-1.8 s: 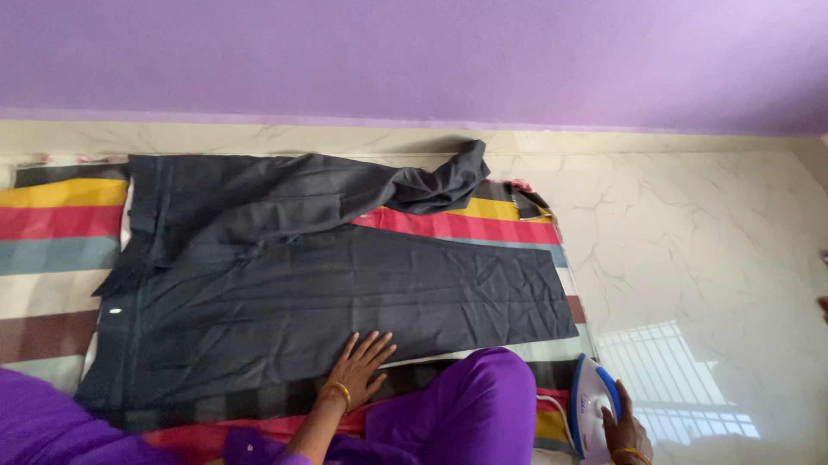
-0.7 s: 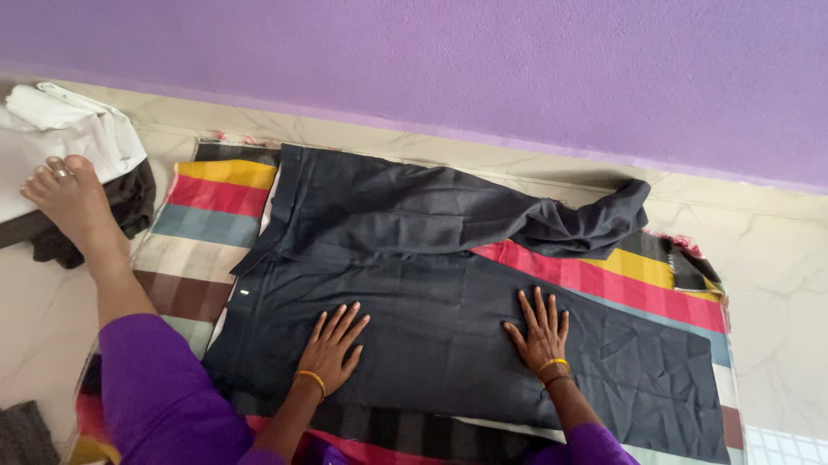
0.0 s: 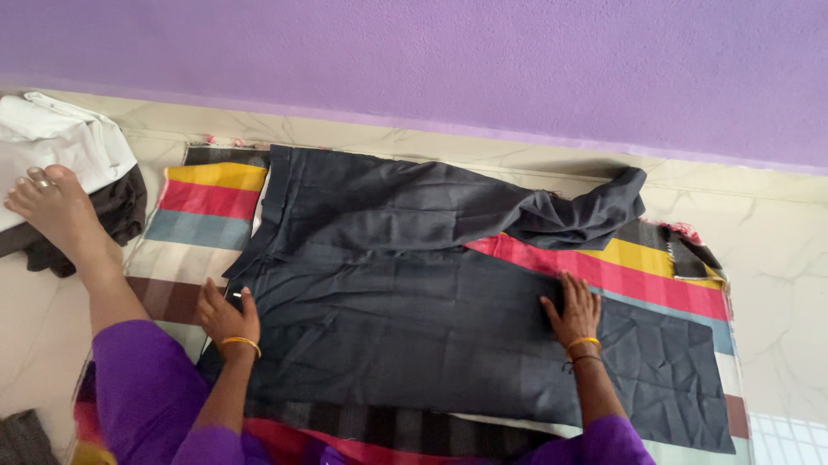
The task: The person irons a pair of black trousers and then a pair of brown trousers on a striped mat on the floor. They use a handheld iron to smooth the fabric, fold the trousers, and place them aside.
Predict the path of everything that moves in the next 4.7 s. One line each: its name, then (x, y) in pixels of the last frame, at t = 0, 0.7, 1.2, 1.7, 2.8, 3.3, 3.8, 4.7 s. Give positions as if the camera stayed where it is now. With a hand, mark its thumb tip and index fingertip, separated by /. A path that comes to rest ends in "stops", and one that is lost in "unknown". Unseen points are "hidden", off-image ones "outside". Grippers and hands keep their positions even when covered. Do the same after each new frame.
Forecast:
black trousers: (427, 287) (418, 310) (420, 312) (427, 317) (411, 320) (409, 320) (428, 323) (433, 326)
left hand: (252, 289)/(221, 276) (208, 327)/(213, 326) (234, 332)/(224, 354) (237, 380)/(249, 372) (280, 362)/(257, 327) (273, 352)/(251, 333) (266, 351)/(262, 346) (229, 338)/(229, 308)
right hand: (542, 299)/(565, 271) (572, 354)/(576, 344) (527, 402)/(525, 365) (513, 428)/(502, 382) (585, 222)/(586, 215) (585, 233)/(601, 220) (733, 236)/(784, 230) (778, 209)/outside

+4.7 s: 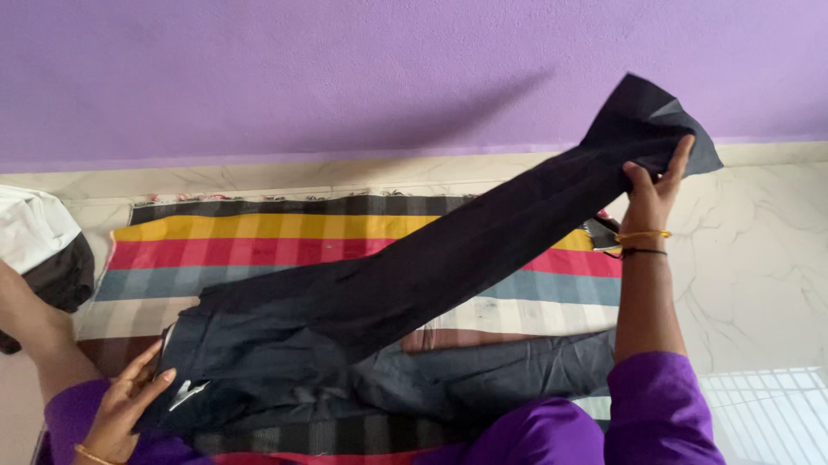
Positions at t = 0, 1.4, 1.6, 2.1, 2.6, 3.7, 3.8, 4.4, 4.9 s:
black trousers: (375, 329) (378, 315) (391, 315) (409, 314) (407, 313) (396, 315) stops
left hand: (170, 377)/(167, 348) (175, 256)/(146, 260) (212, 282)/(167, 266) (221, 354)/(216, 333) (219, 341)/(190, 342) (339, 332)/(321, 300) (385, 359)/(385, 323) (395, 382)/(404, 351) (395, 379)/(403, 348)
right hand: (626, 175)/(685, 142) (598, 291)/(644, 281) (598, 289)/(640, 285) (602, 288)/(648, 272) (587, 287)/(626, 266) (607, 252)/(640, 246) (606, 244)/(636, 236) (614, 234)/(630, 213) (500, 294)/(507, 263)

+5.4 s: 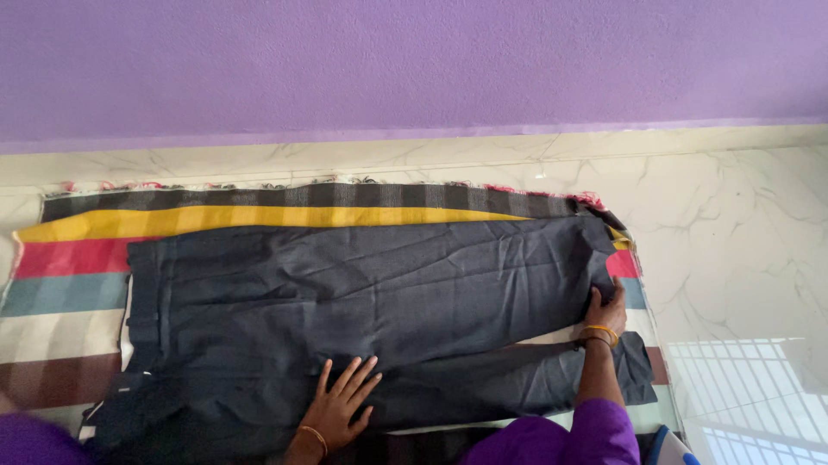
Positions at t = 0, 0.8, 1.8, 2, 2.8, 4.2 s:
blue and white iron: (670, 450) (670, 450) (660, 391) (658, 379) (270, 356) (195, 325)
left hand: (371, 408)/(379, 372) (370, 408)/(371, 369) (319, 382)/(309, 350) (266, 389)/(238, 359) (227, 414)/(191, 396) (241, 420)/(212, 394)
right hand: (597, 285)/(621, 277) (613, 298)/(644, 287) unknown

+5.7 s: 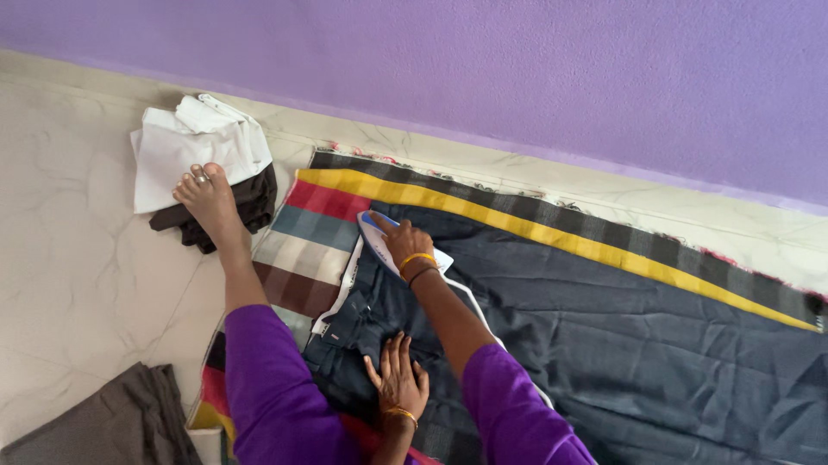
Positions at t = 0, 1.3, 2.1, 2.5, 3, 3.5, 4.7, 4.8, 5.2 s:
blue and white iron: (397, 245) (426, 233) (600, 323) (609, 345) (673, 359) (724, 381) outside outside outside
left hand: (415, 364)/(403, 337) (413, 361)/(402, 334) (407, 356)/(398, 332) (494, 345)/(485, 313) (520, 335)/(513, 298) stops
right hand: (385, 237)/(373, 211) (414, 225)/(403, 197) (603, 308)/(609, 277) (608, 329)/(628, 296) (681, 347)/(703, 317) (728, 369)/(758, 340) outside outside outside

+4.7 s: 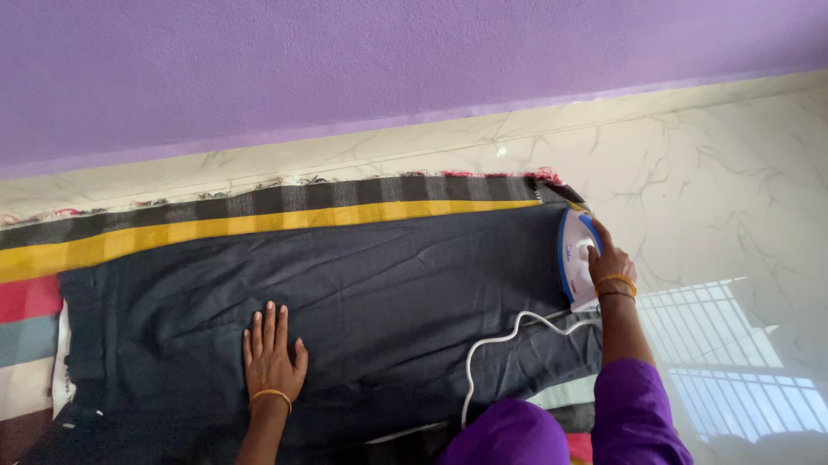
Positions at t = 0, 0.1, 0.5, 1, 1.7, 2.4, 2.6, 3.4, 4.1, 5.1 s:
blue and white iron: (582, 260) (595, 274) (581, 298) (408, 311) (526, 266) (451, 269) (526, 258) (585, 268) (648, 461) outside
left hand: (298, 340)/(281, 306) (298, 339)/(281, 305) (300, 336)/(281, 303) (295, 334)/(277, 300) (298, 332)/(281, 300) (294, 332)/(279, 302) (295, 334)/(281, 302) (291, 336)/(278, 304) (291, 375)/(277, 337) outside
right hand: (588, 249)/(597, 220) (602, 265)/(611, 235) (579, 293)/(586, 257) (408, 316)/(399, 276) (526, 262)/(549, 230) (452, 266)/(457, 230) (527, 250)/(545, 218) (591, 264)/(605, 233) (654, 457)/(681, 419) (338, 459)/(329, 430)

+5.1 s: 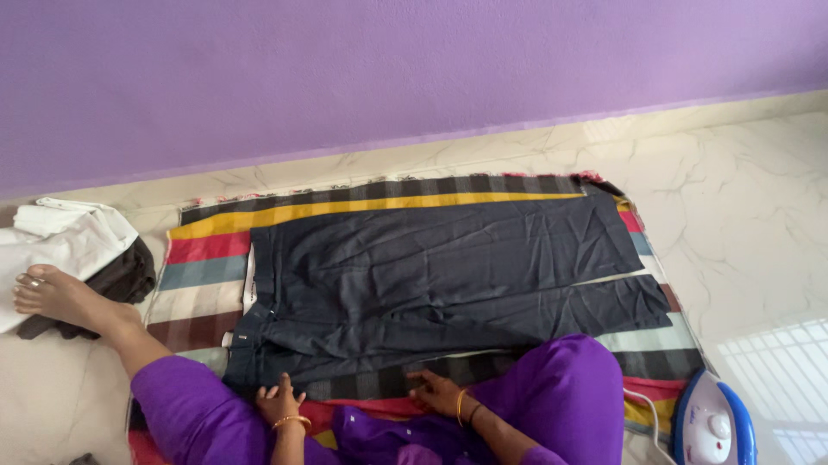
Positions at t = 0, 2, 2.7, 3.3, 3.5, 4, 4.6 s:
black trousers: (433, 284) (403, 304) (404, 312) (415, 281) (423, 274) (414, 280) (411, 281)
left hand: (49, 273)/(27, 277) (82, 276)/(87, 274) (100, 292)/(101, 289) (251, 237)/(257, 234) (306, 270)/(293, 256) (246, 309)/(199, 329) (237, 304)/(227, 298)
right hand: (410, 392)/(403, 372) (505, 351)/(506, 335) (738, 389)/(733, 369) (607, 217)/(628, 186) (565, 252)/(589, 221) (573, 274)/(623, 272) (606, 268)/(641, 246)

